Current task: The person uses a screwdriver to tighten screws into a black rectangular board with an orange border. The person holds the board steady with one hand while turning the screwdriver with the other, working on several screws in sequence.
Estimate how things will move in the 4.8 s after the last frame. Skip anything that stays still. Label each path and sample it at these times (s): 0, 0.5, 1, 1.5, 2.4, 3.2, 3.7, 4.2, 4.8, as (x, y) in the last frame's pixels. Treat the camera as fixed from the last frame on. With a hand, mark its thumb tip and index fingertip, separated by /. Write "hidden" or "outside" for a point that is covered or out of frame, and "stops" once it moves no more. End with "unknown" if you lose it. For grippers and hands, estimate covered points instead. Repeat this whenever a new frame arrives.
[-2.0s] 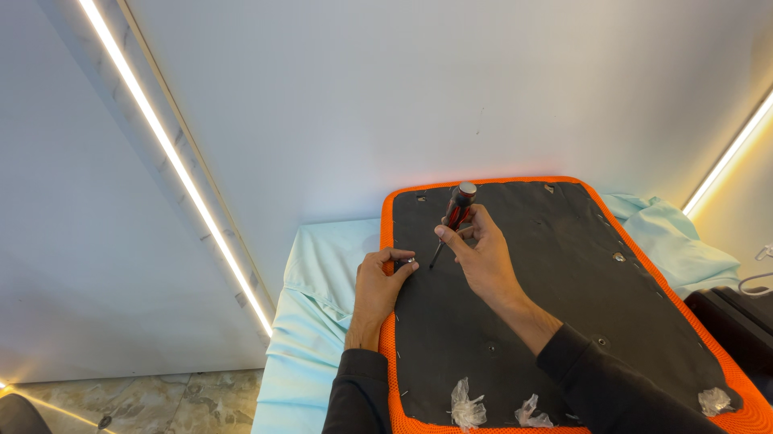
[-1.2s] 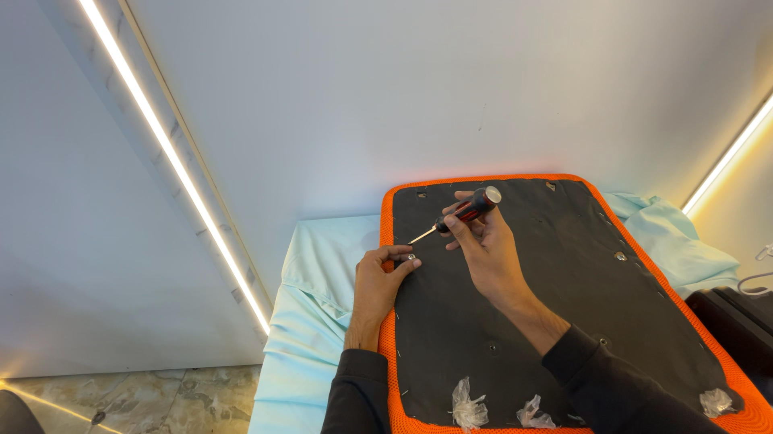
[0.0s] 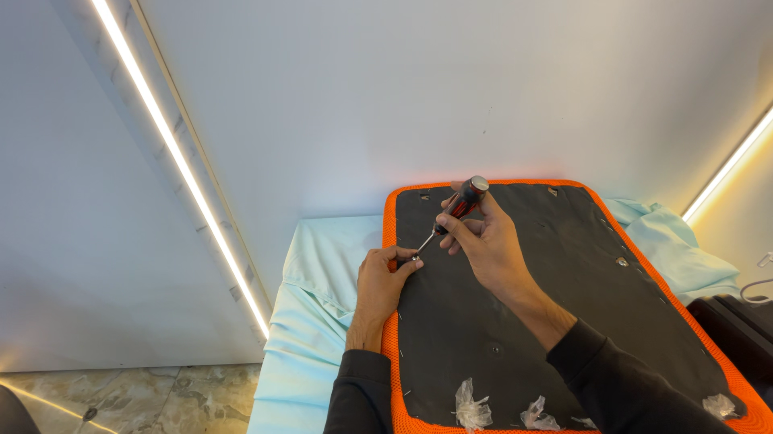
red and black screwdriver: (453, 211) (450, 209) (445, 208) (441, 208) (441, 210) (435, 215) (443, 208) (444, 209) (449, 214)
left hand: (421, 262)/(414, 254) (424, 259)/(416, 252) (419, 257)/(415, 238) (414, 259)/(419, 251) (417, 262)/(414, 254) (420, 262)/(415, 252) (423, 263)/(418, 254) (420, 261)/(419, 249) (418, 259)/(419, 247)
right hand: (444, 218)/(451, 188) (442, 215)/(471, 163) (442, 215)/(464, 161) (441, 213)/(457, 171) (435, 228)/(459, 169) (438, 228)/(448, 176) (445, 215)/(461, 163) (450, 217)/(463, 169) (454, 218)/(470, 172)

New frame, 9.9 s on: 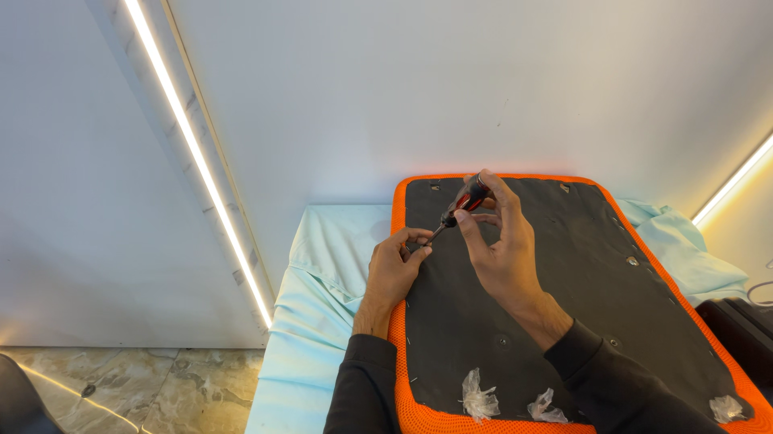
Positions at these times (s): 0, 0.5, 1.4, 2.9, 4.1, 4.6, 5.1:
red and black screwdriver: (460, 207) (458, 206) (459, 210) (469, 257) (504, 214) (489, 234) (494, 226)
right hand: (463, 216)/(484, 175) (466, 211)/(479, 170) (457, 216)/(479, 175) (453, 254)/(466, 216) (500, 204)/(545, 172) (459, 230)/(458, 231) (466, 224)/(475, 203)

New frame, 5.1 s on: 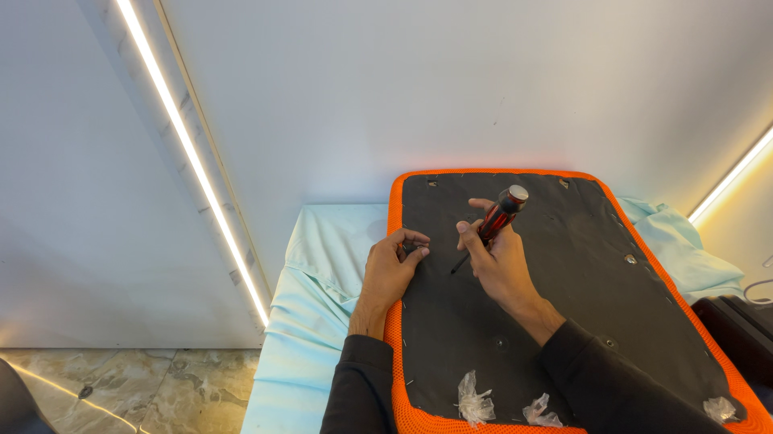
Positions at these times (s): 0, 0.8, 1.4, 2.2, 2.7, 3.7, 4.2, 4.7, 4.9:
red and black screwdriver: (490, 227) (490, 217) (477, 222) (464, 203) (458, 203) (459, 204) (462, 206) stops
right hand: (462, 225)/(471, 204) (485, 209)/(494, 187) (468, 218)/(476, 191) (464, 209)/(470, 183) (458, 210)/(468, 181) (455, 211)/(469, 181) (453, 215)/(474, 178) stops

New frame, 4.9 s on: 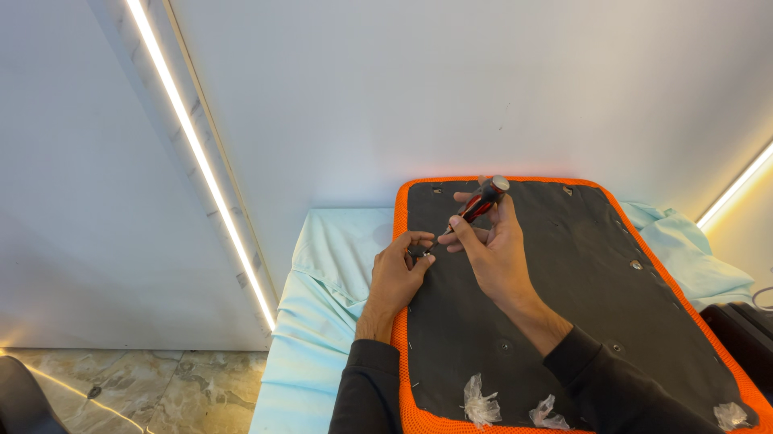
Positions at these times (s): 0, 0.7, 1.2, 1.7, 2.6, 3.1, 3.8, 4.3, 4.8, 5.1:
red and black screwdriver: (470, 211) (471, 210) (468, 215) (472, 215) (463, 210) (469, 213) (469, 241) (469, 246) (467, 234) (466, 231)
right hand: (459, 220)/(478, 183) (462, 218)/(486, 177) (459, 220)/(482, 179) (461, 221)/(485, 177) (458, 220)/(473, 188) (457, 219)/(470, 193) (476, 256)/(463, 238) (460, 262)/(459, 245) (478, 259)/(462, 233) (461, 250)/(467, 231)

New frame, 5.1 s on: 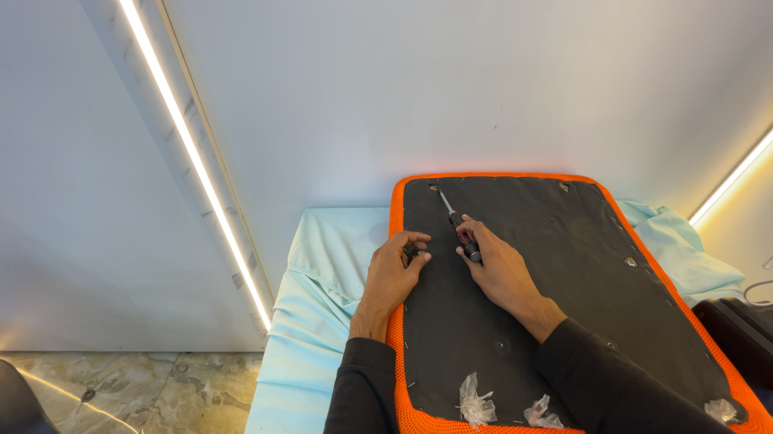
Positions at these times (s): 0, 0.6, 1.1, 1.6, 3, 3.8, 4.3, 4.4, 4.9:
red and black screwdriver: (463, 231) (461, 236) (455, 239) (457, 255) (470, 260) (471, 259) (472, 254) stops
right hand: (458, 250)/(463, 231) (456, 255)/(461, 233) (451, 259)/(444, 231) (447, 275)/(447, 261) (465, 275)/(450, 249) (465, 274)/(450, 247) (451, 261)/(465, 237) (450, 261)/(470, 235) (451, 260)/(457, 240)

